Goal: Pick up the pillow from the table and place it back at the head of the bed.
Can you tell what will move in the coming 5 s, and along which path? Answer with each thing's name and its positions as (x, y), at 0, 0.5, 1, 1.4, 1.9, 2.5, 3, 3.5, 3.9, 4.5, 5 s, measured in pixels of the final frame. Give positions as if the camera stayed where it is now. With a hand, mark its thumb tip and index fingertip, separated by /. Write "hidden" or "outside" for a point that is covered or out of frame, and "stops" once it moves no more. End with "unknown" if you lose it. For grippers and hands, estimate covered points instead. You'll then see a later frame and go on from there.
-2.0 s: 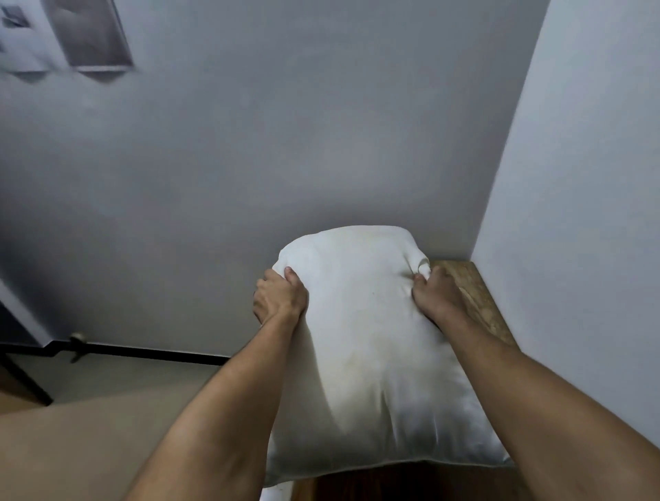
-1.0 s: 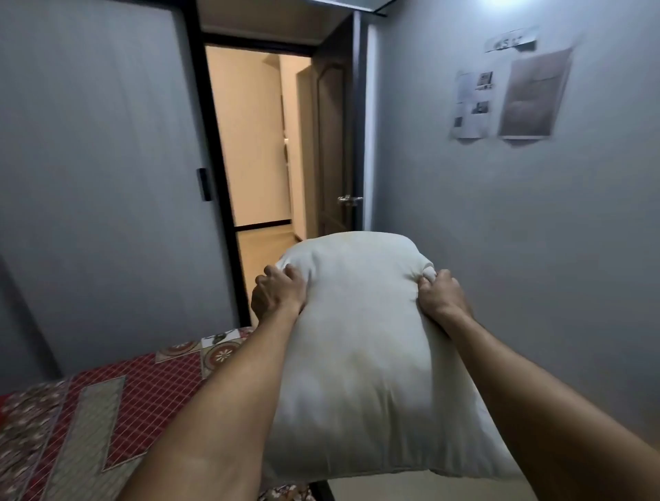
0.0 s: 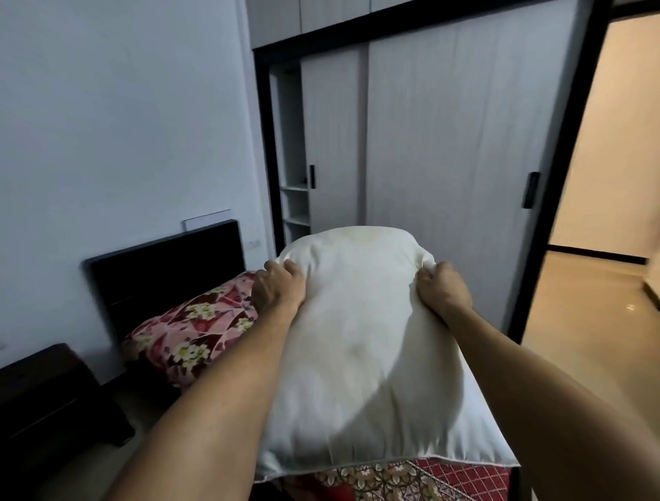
white pillow: (363, 345) (246, 351) (195, 350) (160, 348) (139, 339) (149, 305) (156, 284) (148, 274) (139, 265) (151, 258) (165, 243)
left hand: (288, 258)/(272, 269) (132, 276)/(117, 292) (69, 284)/(51, 301) (31, 284)/(13, 303) (18, 282)/(2, 299) (52, 255)/(37, 271) (70, 239)/(55, 253) (72, 232)/(58, 244) (73, 222)/(61, 233) (96, 220)/(86, 229) (116, 209)/(106, 217)
right hand: (426, 270)/(436, 278) (297, 259)/(309, 264) (246, 259)/(260, 261) (211, 257)/(228, 259) (188, 258)/(204, 260) (189, 239)/(204, 242) (190, 227)/(202, 230) (180, 222)/(192, 225) (174, 219)/(186, 222) (183, 217)/(194, 219) (193, 206)/(203, 208)

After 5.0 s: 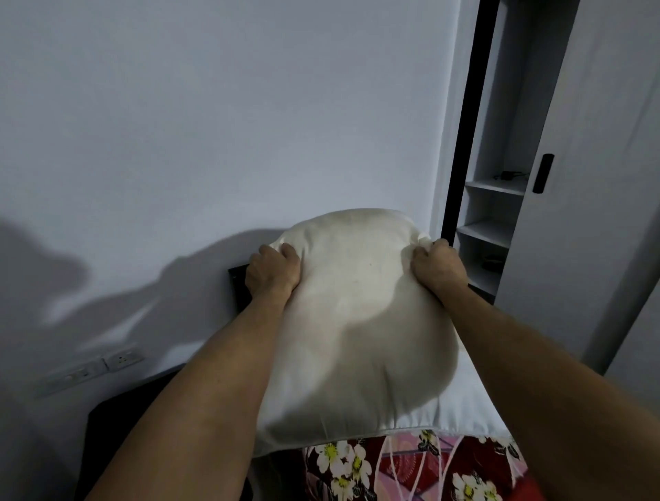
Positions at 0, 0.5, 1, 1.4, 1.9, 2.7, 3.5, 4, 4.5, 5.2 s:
white pillow: (360, 323) (336, 297) (315, 270) (315, 268) (334, 262) (343, 259) (332, 266) (338, 277) (340, 294) (340, 299)
left hand: (284, 244)/(266, 254) (277, 226)/(263, 235) (270, 208)/(260, 215) (279, 210)/(271, 215) (306, 205)/(298, 209) (327, 202)/(319, 203) (336, 222)/(330, 220) (342, 245)/(338, 240) (344, 269)/(342, 260) (345, 273)/(345, 262)
right hand: (420, 247)/(433, 251) (393, 235)/(405, 239) (369, 221)/(383, 225) (368, 225)/(381, 231) (385, 226)/(397, 231) (391, 238)/(399, 245) (369, 274)/(370, 282) (365, 294)/(368, 299) (358, 318)/(358, 321) (360, 319)/(357, 328)

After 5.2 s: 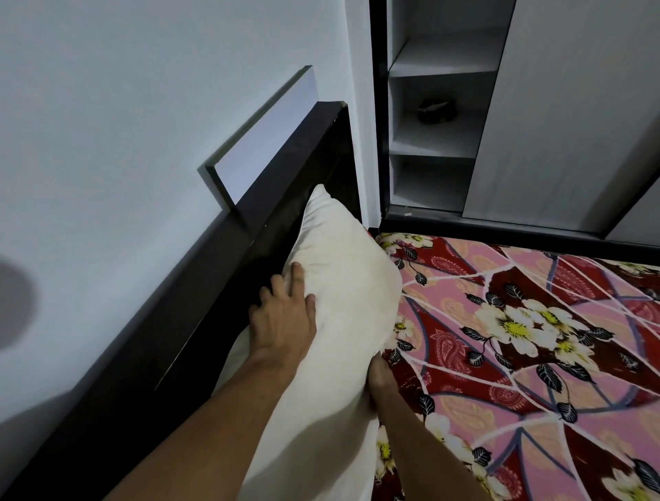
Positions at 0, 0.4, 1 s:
white pillow: (324, 349) (320, 361) (322, 371)
left hand: (309, 297)/(289, 264) (302, 309)/(281, 278) (302, 327)/(286, 291)

